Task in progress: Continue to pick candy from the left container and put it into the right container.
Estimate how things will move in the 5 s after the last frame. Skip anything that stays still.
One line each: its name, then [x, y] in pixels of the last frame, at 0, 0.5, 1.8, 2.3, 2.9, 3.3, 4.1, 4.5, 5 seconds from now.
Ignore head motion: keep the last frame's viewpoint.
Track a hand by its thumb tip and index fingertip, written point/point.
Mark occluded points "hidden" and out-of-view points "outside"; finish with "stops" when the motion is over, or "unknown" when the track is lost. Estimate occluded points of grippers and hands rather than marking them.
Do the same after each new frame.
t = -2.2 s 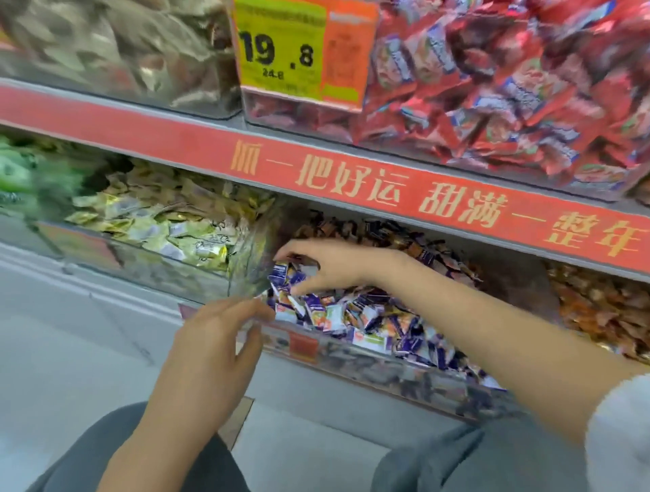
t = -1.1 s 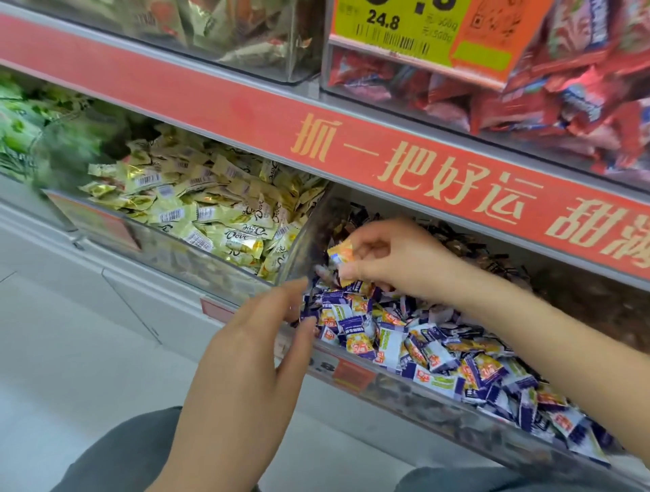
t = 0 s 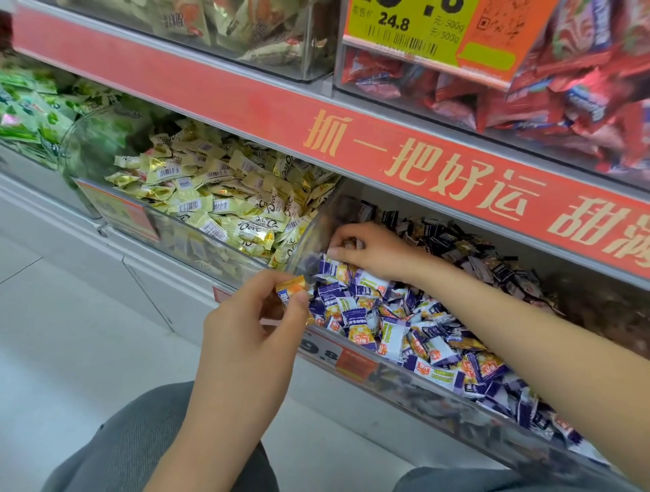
gold-wrapped candy: [291, 290] [279, 283] [279, 279] [289, 281] [326, 312] [301, 315] [284, 303] [291, 294] [306, 283]
pair of gold-wrapped candies: hidden hidden [336, 266] [362, 253] [364, 261] hidden hidden hidden hidden
gold-wrapped candy: hidden hidden hidden hidden hidden hidden [381, 249] [373, 252] [391, 266]
left hand: [305, 284]/[314, 293] [289, 274]/[302, 290] [311, 263]/[323, 266] [325, 268]/[330, 267] [314, 237]/[352, 274] [318, 263]/[317, 306] [322, 273]/[308, 306] [330, 266]/[319, 297] [344, 263]/[344, 280]
right hand: [324, 250]/[331, 255] [356, 251]/[356, 259] [328, 278]/[328, 240] [345, 259]/[343, 245] [348, 269]/[344, 256] [301, 328]/[285, 273] [373, 267]/[357, 240] [375, 259]/[359, 231] [393, 273]/[374, 249]

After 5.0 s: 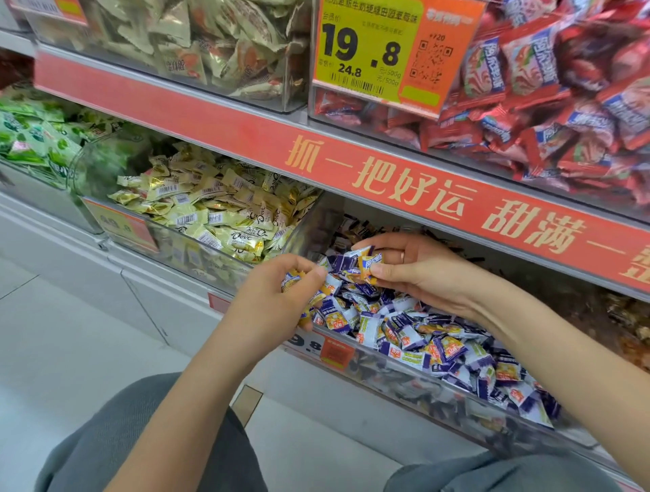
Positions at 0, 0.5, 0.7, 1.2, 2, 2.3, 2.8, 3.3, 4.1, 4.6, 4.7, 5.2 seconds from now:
gold-wrapped candy: [291, 281] [314, 269] [418, 307] hidden hidden hidden hidden hidden hidden hidden hidden hidden
gold-wrapped candy: [367, 266] [412, 282] [473, 330] outside hidden hidden hidden hidden hidden hidden hidden hidden
gold-wrapped candy: hidden hidden hidden hidden hidden hidden hidden hidden [389, 264] [358, 246] [353, 244] [326, 283]
handful of purple-and-white candies: hidden hidden hidden hidden hidden hidden hidden [354, 236] [368, 287] [379, 279] [387, 284] hidden
left hand: [324, 262]/[324, 278] [343, 251]/[332, 237] [454, 289]/[449, 308] outside [453, 325]/[459, 333] [345, 319]/[345, 327] [323, 327]/[321, 336] [326, 281]/[329, 292] [357, 278]/[377, 259] [357, 248]/[352, 256] [349, 246]/[343, 252] [306, 265]/[291, 266]
right hand: [368, 272]/[352, 252] [408, 290]/[401, 272] [464, 340]/[463, 318] outside outside [430, 289]/[387, 272] [357, 264]/[353, 221] [351, 252]/[336, 220] [370, 273]/[351, 279] [388, 259]/[356, 257] [396, 243]/[360, 256] [365, 329]/[335, 284]

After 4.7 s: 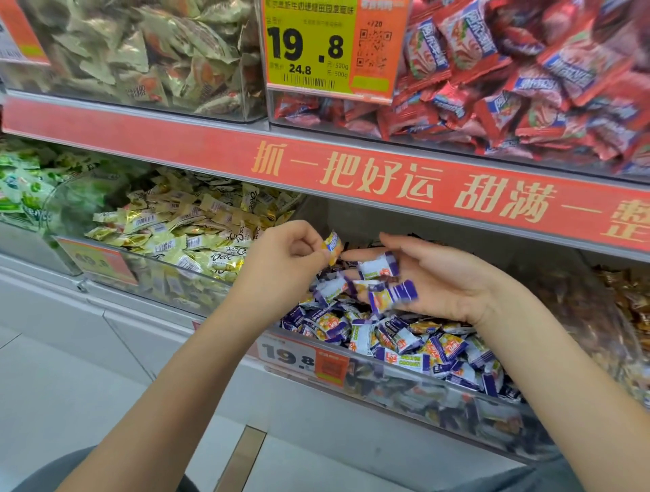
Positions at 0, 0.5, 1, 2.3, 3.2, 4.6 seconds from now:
gold-wrapped candy: [332, 246] [308, 288] hidden hidden [322, 287] hidden
left hand: [329, 248]/[323, 256] [286, 273]/[268, 274] [308, 312]/[277, 334] [301, 323]/[290, 331] [325, 280]/[342, 250] [390, 328]/[405, 315]
right hand: [376, 240]/[343, 261] [356, 333]/[319, 290] [346, 337]/[306, 310] [353, 294]/[320, 265] [331, 272]/[339, 274] [603, 331]/[566, 325]

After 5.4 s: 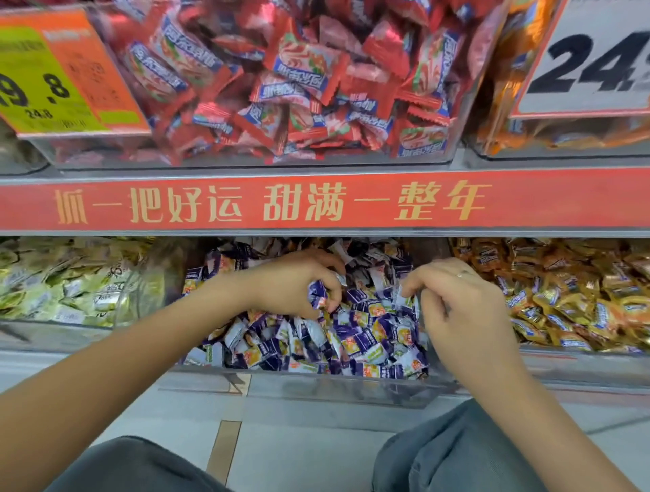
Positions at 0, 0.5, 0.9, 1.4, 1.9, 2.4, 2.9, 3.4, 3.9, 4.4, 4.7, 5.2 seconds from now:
handful of purple-and-white candies: [318, 294] [265, 272] [251, 271] [262, 285] hidden hidden hidden hidden hidden hidden hidden hidden
gold-wrapped candy: hidden hidden hidden hidden hidden hidden hidden [374, 288] [429, 276] [435, 273] stops
left hand: [319, 312]/[333, 307] [284, 287]/[287, 279] [275, 278]/[272, 272] [297, 302]/[291, 283] [303, 317]/[332, 308] [309, 309]/[318, 330] [316, 262]/[314, 256] [383, 303]/[367, 285] [340, 338]/[365, 315] [343, 335]/[370, 300] [361, 366]/[419, 348] [294, 301]/[297, 296]
right hand: [434, 288]/[409, 291] [407, 295]/[385, 286] [312, 329]/[312, 308] [321, 342]/[325, 310] [338, 365]/[340, 324] [358, 361]/[355, 320] [375, 334]/[361, 313] [367, 289]/[358, 268] [422, 270]/[414, 257] [426, 268]/[428, 256] [430, 263]/[432, 253] [427, 263]/[433, 250]

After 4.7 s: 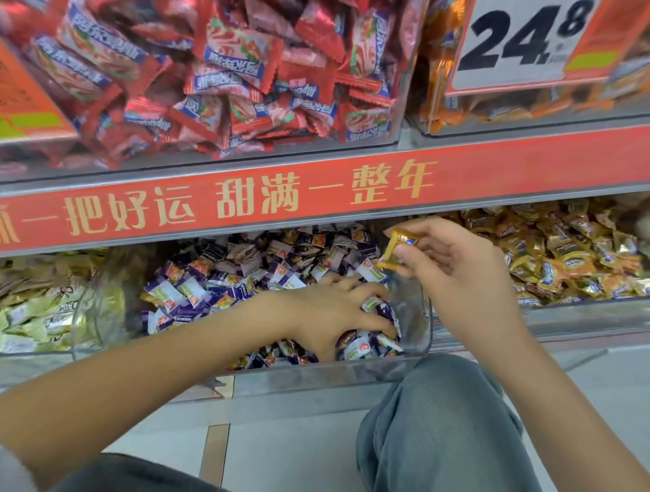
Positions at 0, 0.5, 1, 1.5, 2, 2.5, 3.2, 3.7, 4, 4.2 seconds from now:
gold-wrapped candy: [398, 251] [398, 249] [400, 251] [400, 253] [312, 302] [326, 286] [329, 284] [384, 253] stops
gold-wrapped candy: hidden hidden hidden hidden [308, 261] [309, 271] [332, 273] hidden hidden hidden
handful of purple-and-white candies: hidden hidden hidden [303, 292] [281, 255] [271, 247] hidden hidden hidden hidden
left hand: [339, 352]/[392, 327] [265, 297]/[268, 292] [307, 349]/[331, 321] [314, 309]/[321, 289] [301, 267]/[286, 227] [299, 255]/[278, 230] [282, 276]/[291, 239] [320, 339]/[351, 293] [323, 313]/[333, 307] [306, 279]/[313, 284]
right hand: [392, 244]/[391, 234] [388, 244]/[392, 230] [391, 245]/[393, 232] [392, 245]/[389, 234] [311, 259]/[297, 273] [312, 272]/[304, 264] [321, 264]/[315, 257] [370, 243]/[363, 230] [372, 250]/[355, 233] [371, 250]/[354, 231]

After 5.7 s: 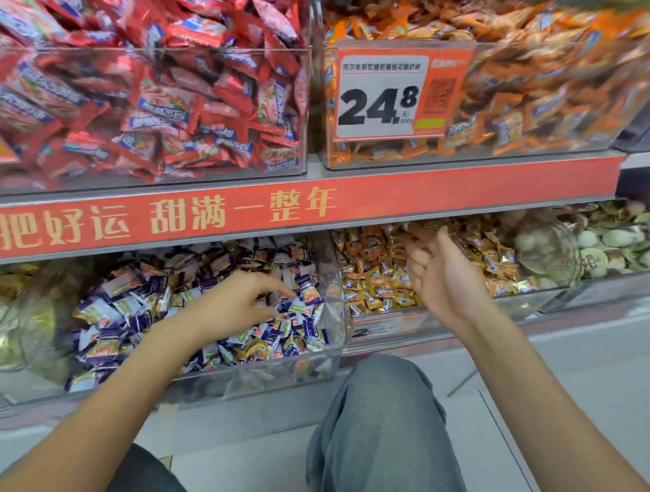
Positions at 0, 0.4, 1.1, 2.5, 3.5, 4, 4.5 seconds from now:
gold-wrapped candy: hidden hidden [158, 327] [374, 275] hidden hidden hidden
left hand: [282, 314]/[301, 295] [272, 355]/[284, 341] [211, 321]/[241, 289] [277, 277]/[279, 272] [285, 280]/[287, 275] [292, 303]/[287, 281] [278, 267]/[279, 253]
right hand: [440, 226]/[411, 225] [388, 248]/[376, 243] [382, 256]/[370, 244] [370, 273]/[368, 266] [382, 290]/[376, 280] [347, 289]/[338, 274] [384, 270]/[390, 252]

